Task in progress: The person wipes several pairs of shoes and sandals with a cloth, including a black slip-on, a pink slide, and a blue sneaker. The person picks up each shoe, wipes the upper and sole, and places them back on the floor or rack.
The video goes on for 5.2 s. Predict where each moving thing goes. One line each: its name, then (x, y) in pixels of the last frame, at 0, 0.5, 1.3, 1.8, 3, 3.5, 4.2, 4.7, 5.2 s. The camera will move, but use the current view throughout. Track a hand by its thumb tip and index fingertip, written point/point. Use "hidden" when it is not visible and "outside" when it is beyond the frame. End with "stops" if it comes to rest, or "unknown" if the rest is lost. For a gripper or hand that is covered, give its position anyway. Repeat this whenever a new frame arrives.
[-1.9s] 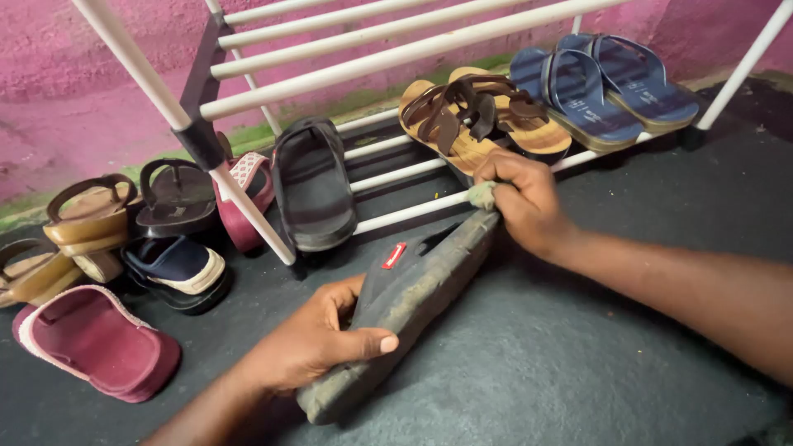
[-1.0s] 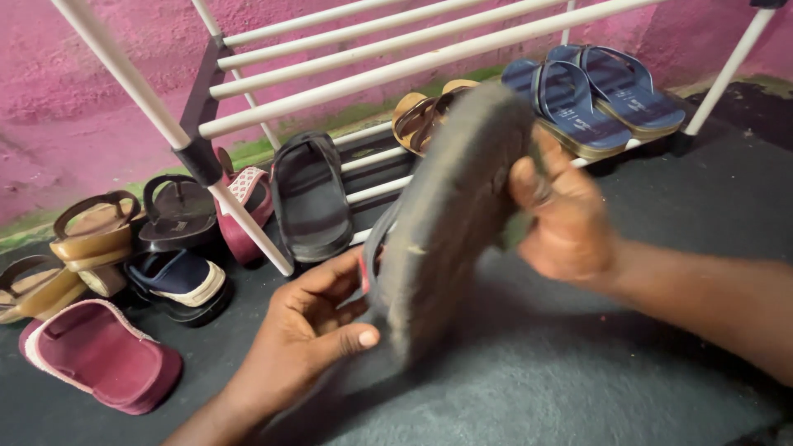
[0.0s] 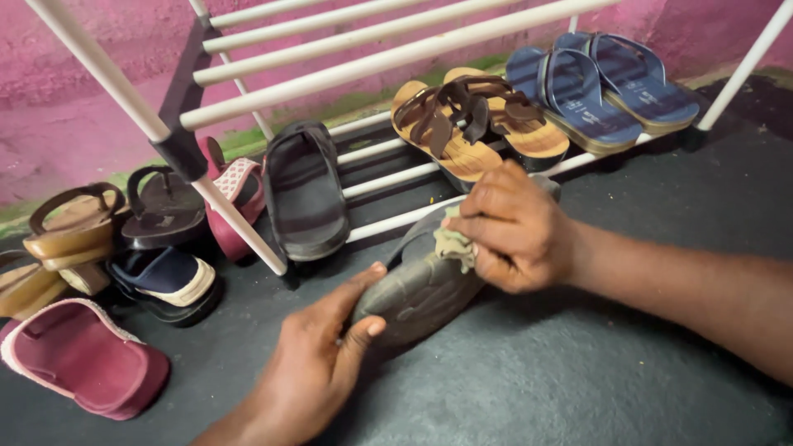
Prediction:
black flip-flop with red logo: (434, 273) (422, 269) (473, 310) (461, 300) (478, 362) (484, 355) (499, 353) (429, 206) (370, 166)
green cloth: (455, 242) (438, 244) (442, 261) (482, 314) hidden (585, 395) (552, 285) stops
left hand: (378, 321)/(375, 271) (369, 316)/(361, 278) (354, 347)/(362, 323) (358, 359)/(377, 319) (363, 357)/(380, 307) (364, 354)/(377, 306) (367, 358)/(378, 311) (405, 355)/(381, 258) (407, 347)/(377, 242)
right hand: (474, 248)/(449, 222) (472, 249)/(439, 238) (483, 255)/(446, 249) (545, 334)/(550, 334) (463, 349)/(435, 337) (592, 361)/(557, 358) (499, 305)/(493, 284) (462, 180)/(454, 132) (407, 132)/(410, 122)

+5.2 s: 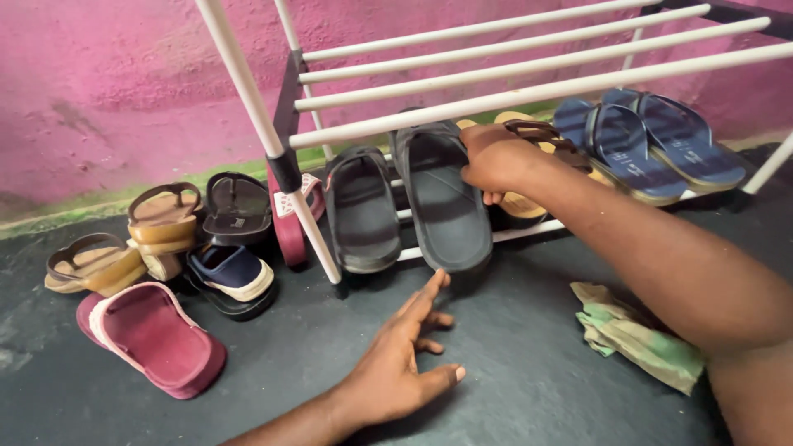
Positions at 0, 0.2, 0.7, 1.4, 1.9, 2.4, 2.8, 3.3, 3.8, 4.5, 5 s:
black flip-flop with red logo: (444, 196) (434, 195) (428, 193) (429, 190) (427, 192) (420, 195) (421, 195) (427, 188) stops
pink flip-flop with white patterned strap: (295, 211) (295, 211) (295, 211) (295, 211) (295, 211) (295, 211) (295, 211) (295, 211) (295, 211) (295, 211) (275, 193)
left hand: (459, 371)/(440, 267) (443, 364)/(425, 266) (439, 357)/(425, 254) (437, 356)/(427, 252) (438, 360)/(431, 255) (437, 358)/(434, 255) (438, 359)/(431, 254) (431, 349)/(424, 287) (291, 328)/(254, 279) (235, 232)/(234, 240) (200, 219)/(194, 227)
right hand: (472, 168)/(475, 159) (461, 166)/(468, 170) (459, 170)/(459, 180) (486, 143)/(490, 145) (438, 181)/(451, 165) (445, 180)/(450, 172) (451, 177)/(449, 163) (398, 278)/(385, 222) (299, 320)/(263, 246) (263, 260)/(245, 211) (255, 231)/(218, 185)

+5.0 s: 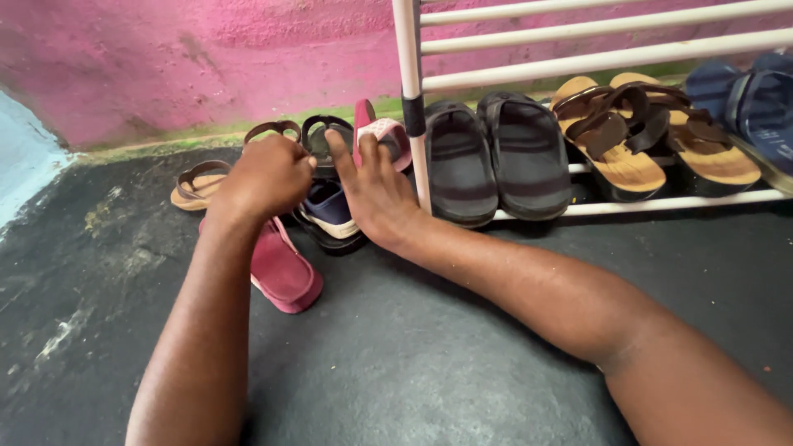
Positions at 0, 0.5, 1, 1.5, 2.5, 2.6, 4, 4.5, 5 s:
green cloth: hidden hidden hidden hidden (727, 363) (706, 374) (572, 237) (602, 252) (579, 250)
pink flip-flop with white patterned strap: (380, 141) (384, 137) (383, 139) (259, 104) (569, 305) (562, 306) (516, 311) stops
left hand: (315, 160)/(307, 167) (345, 153)/(354, 174) (343, 131)/(350, 174) (244, 107)/(239, 122) (569, 308)/(576, 283) (559, 290)/(569, 294) (500, 312)/(511, 304) (498, 301)/(513, 299) (499, 298)/(511, 300)
right hand: (357, 177)/(333, 128) (339, 179)/(334, 118) (354, 178)/(356, 115) (270, 249)/(224, 223) (710, 410)/(678, 369) (718, 426)/(686, 374) (614, 288)/(582, 265) (634, 281)/(628, 278) (619, 276)/(587, 256)

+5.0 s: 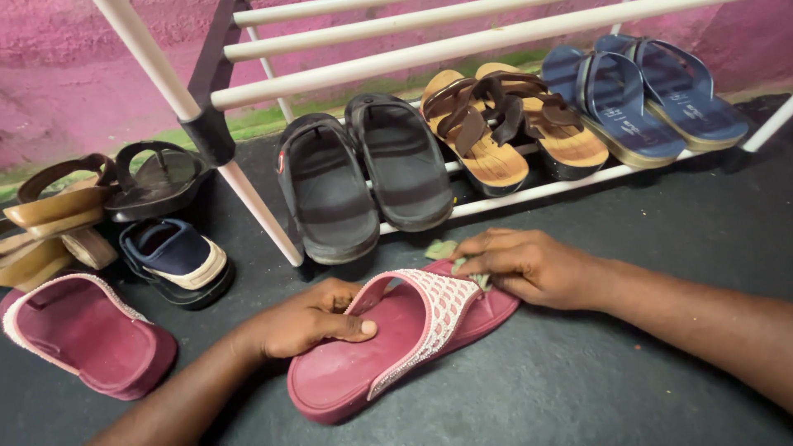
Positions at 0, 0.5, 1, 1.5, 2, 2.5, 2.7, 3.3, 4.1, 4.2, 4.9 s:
green cloth: (456, 259) (464, 266) (483, 274) (448, 255) (488, 262) (423, 301) (420, 297) (494, 263) (413, 309) (422, 287) (533, 209)
pink flip-flop with white patterned strap: (401, 337) (400, 325) (398, 324) (399, 332) (400, 320) (419, 320) (423, 319) (425, 314) stops
left hand: (376, 332)/(394, 328) (378, 325)/(397, 318) (374, 319)/(395, 316) (380, 325)/(388, 327) (375, 300)/(383, 324) (384, 315)/(380, 321) (388, 311)/(384, 325) (391, 300)/(400, 319) stops
right hand: (494, 281)/(460, 266) (492, 278)/(466, 264) (499, 274)/(473, 259) (492, 288)/(453, 274) (510, 296)/(498, 277) (472, 361)/(421, 307) (478, 357)/(411, 311) (498, 336)/(487, 300) (493, 351)/(418, 338) (482, 348)/(421, 314) (543, 262)/(534, 246)

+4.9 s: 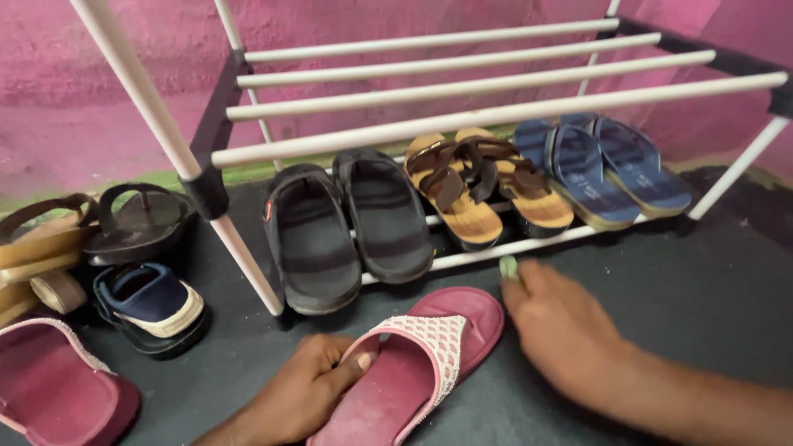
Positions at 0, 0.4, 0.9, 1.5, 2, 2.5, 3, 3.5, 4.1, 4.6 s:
green cloth: (509, 268) (501, 270) (488, 274) (471, 280) (497, 324) (483, 322) (413, 389) (434, 318) (398, 378) (406, 386)
pink flip-flop with white patterned strap: (409, 365) (408, 370) (410, 381) (413, 387) (405, 392) (410, 385) (413, 393) (426, 381) stops
left hand: (373, 359)/(385, 379) (375, 352)/(376, 386) (377, 362)/(369, 387) (381, 366)/(384, 392) (378, 361)/(378, 389) (377, 361)/(356, 397) (372, 376)/(357, 368) (418, 426)/(420, 365) outside/(379, 415) outside/(378, 426)
right hand: (520, 319)/(511, 303) (491, 387)/(464, 370) (472, 423)/(438, 362) (506, 318)/(483, 299) (520, 337)/(501, 329) (475, 400)/(436, 355) (485, 428)/(417, 366) (481, 421)/(424, 349) (470, 416)/(455, 380) (470, 419)/(457, 385)

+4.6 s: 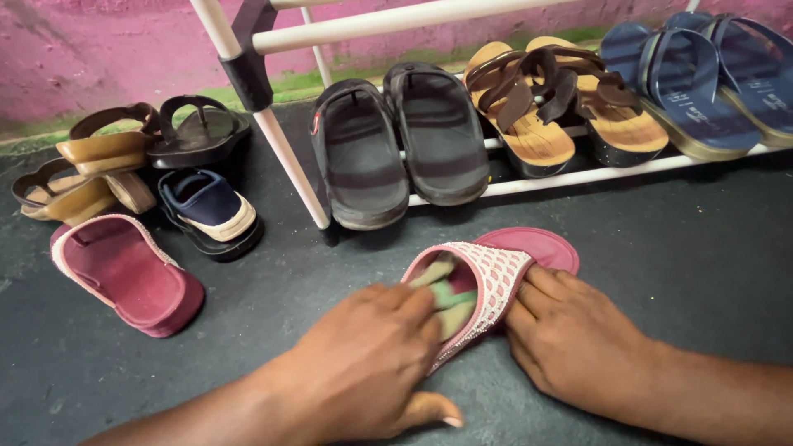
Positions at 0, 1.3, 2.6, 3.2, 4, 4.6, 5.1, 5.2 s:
green cloth: (446, 301) (447, 282) (401, 327) (418, 308) (430, 291) (425, 294) (399, 300) (407, 283)
left hand: (454, 429)/(415, 336) outside/(466, 302) (394, 313)/(404, 306) outside/(463, 306) outside/(472, 295) outside/(465, 283) (452, 426)/(456, 304) (480, 440)/(467, 290)

